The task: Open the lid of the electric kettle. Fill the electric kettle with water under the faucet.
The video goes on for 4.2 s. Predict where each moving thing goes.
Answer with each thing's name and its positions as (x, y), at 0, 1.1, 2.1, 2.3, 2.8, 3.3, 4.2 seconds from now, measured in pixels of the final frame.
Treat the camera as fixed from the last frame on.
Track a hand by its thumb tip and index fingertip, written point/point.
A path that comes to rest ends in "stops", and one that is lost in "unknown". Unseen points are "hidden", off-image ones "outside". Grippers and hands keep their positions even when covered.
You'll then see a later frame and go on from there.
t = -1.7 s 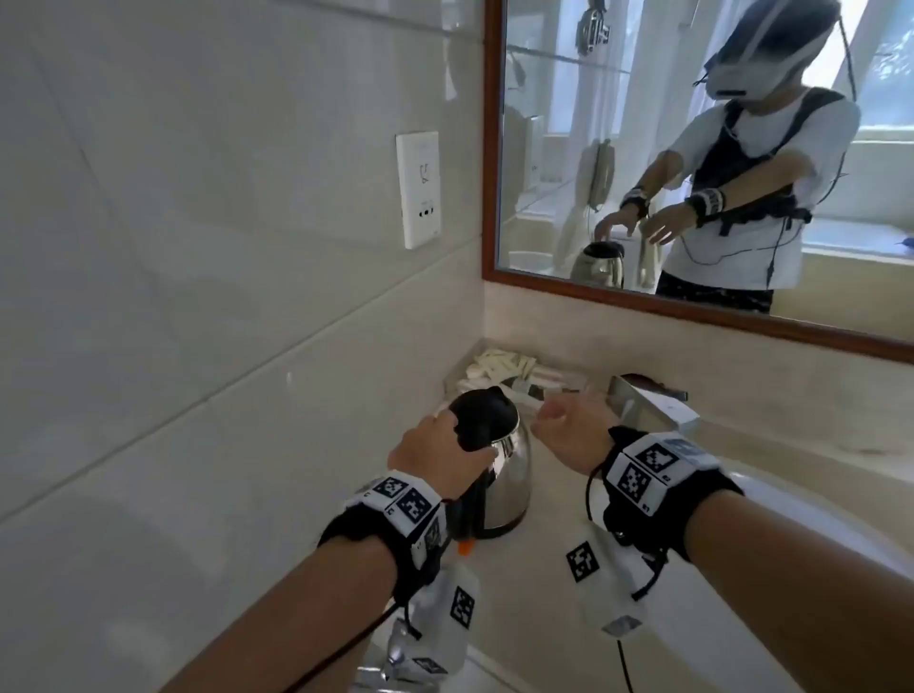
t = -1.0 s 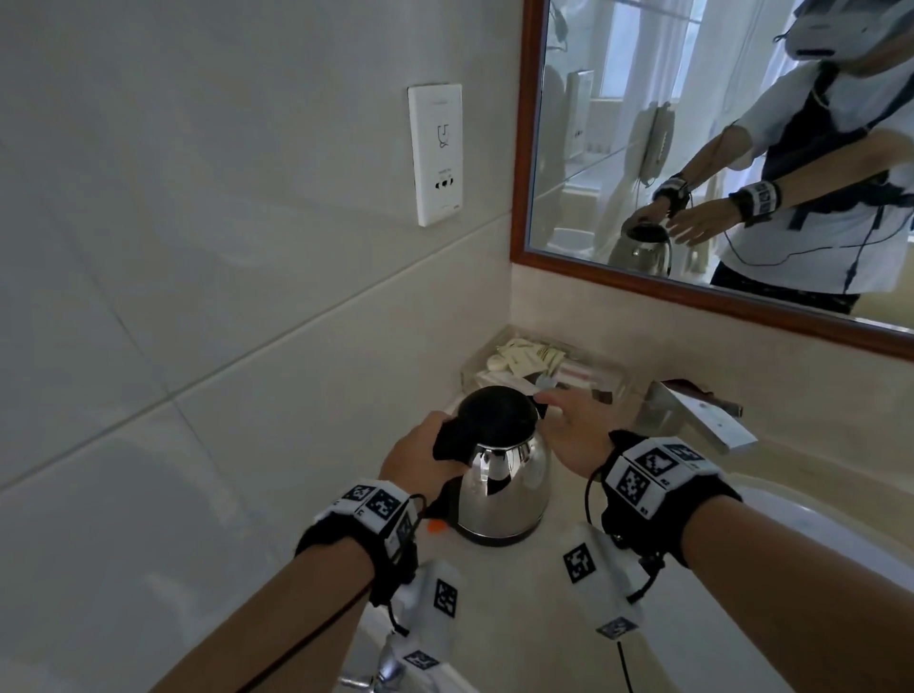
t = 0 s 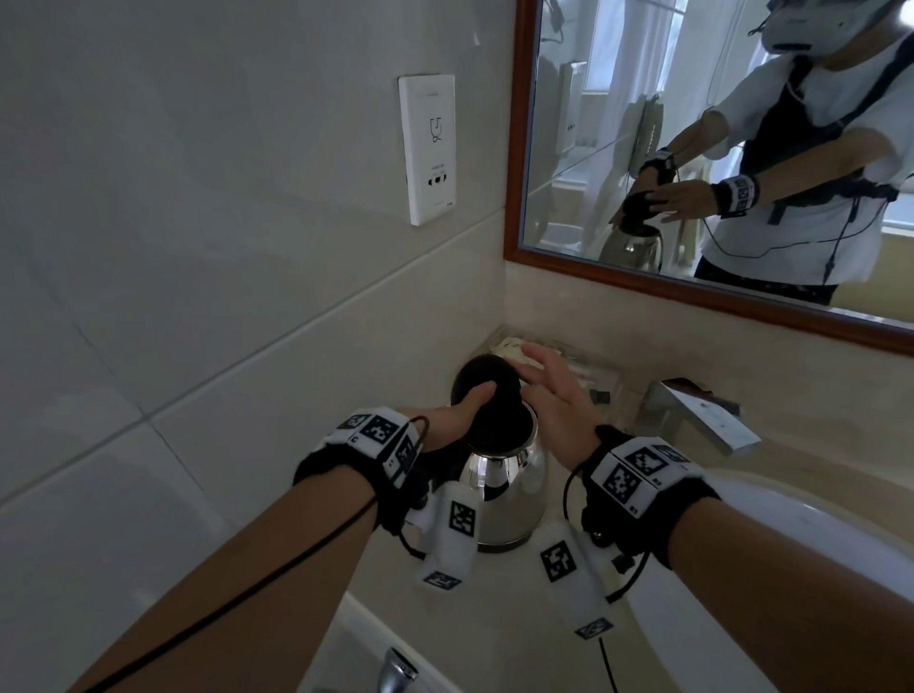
stainless steel electric kettle with black lid: (498, 466) (494, 467) (762, 526) (778, 546) (776, 542) (768, 520) (768, 508)
left hand: (505, 371)/(483, 420) (472, 384)/(474, 463) (707, 442)/(715, 522) (722, 475)/(732, 543) (725, 483)/(741, 542) (718, 464)/(729, 516) (713, 428)/(707, 499)
right hand: (525, 389)/(516, 348) (545, 419)/(556, 405) (853, 458)/(826, 447) (832, 423)/(803, 416) (739, 413)/(751, 432) (727, 411)/(709, 407) (725, 405)/(708, 405)

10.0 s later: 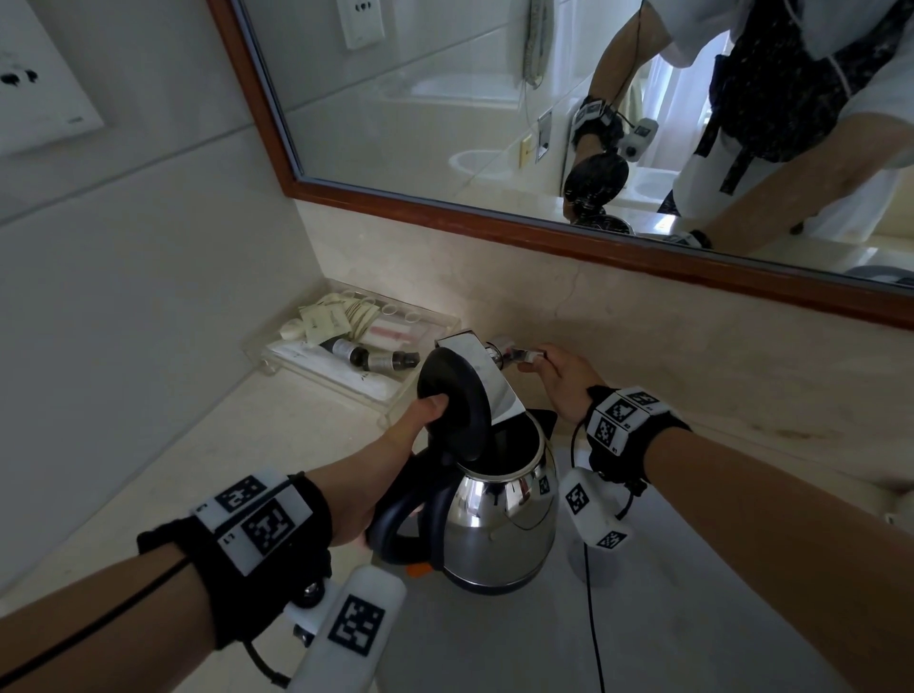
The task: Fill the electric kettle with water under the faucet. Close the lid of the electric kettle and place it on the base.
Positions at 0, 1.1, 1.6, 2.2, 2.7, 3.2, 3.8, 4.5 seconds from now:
stainless steel electric kettle with black lid: (488, 502) (497, 500) (512, 503) (506, 508) (518, 528) (561, 585) outside outside
left hand: (444, 398)/(459, 473) (451, 400)/(464, 474) (466, 410)/(470, 489) (462, 411)/(475, 492) (479, 443)/(488, 509) (531, 462)/(533, 519) outside outside
right hand: (534, 356)/(520, 358) (517, 372)/(521, 387) (537, 398)/(517, 389) (550, 410)/(533, 407) (565, 421)/(543, 423) (663, 464)/(630, 462) outside/(779, 691) outside

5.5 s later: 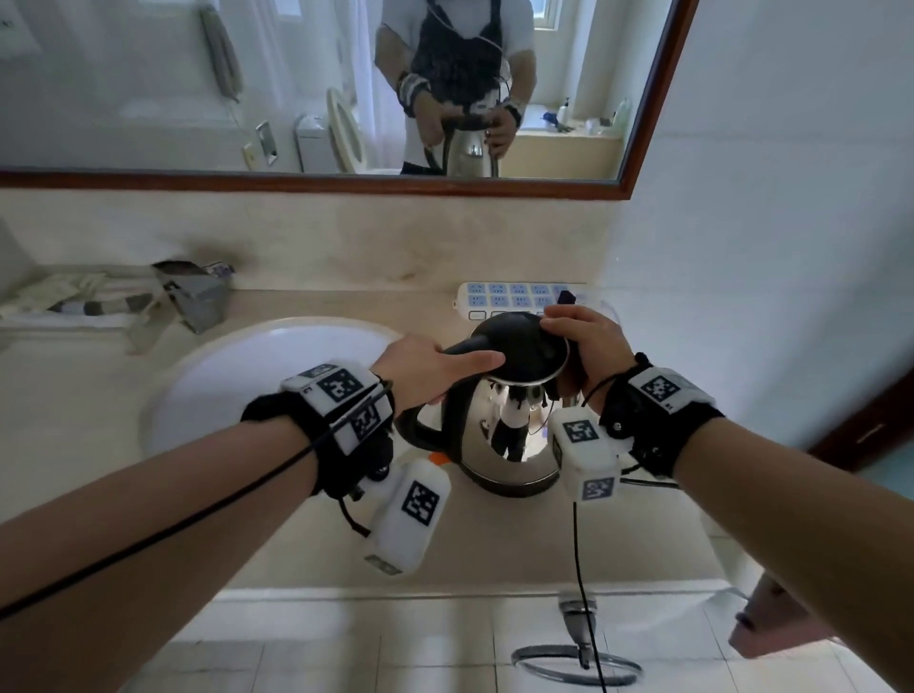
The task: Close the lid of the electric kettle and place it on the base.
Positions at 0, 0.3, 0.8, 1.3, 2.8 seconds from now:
left hand: (503, 352)/(452, 388) (509, 342)/(463, 377) (503, 340)/(457, 374) (523, 353)/(473, 380) (392, 400)/(374, 393)
right hand: (537, 324)/(539, 312) (541, 319)/(541, 314) (535, 315)/(534, 308) (556, 329)/(551, 325) (413, 510)/(420, 459)

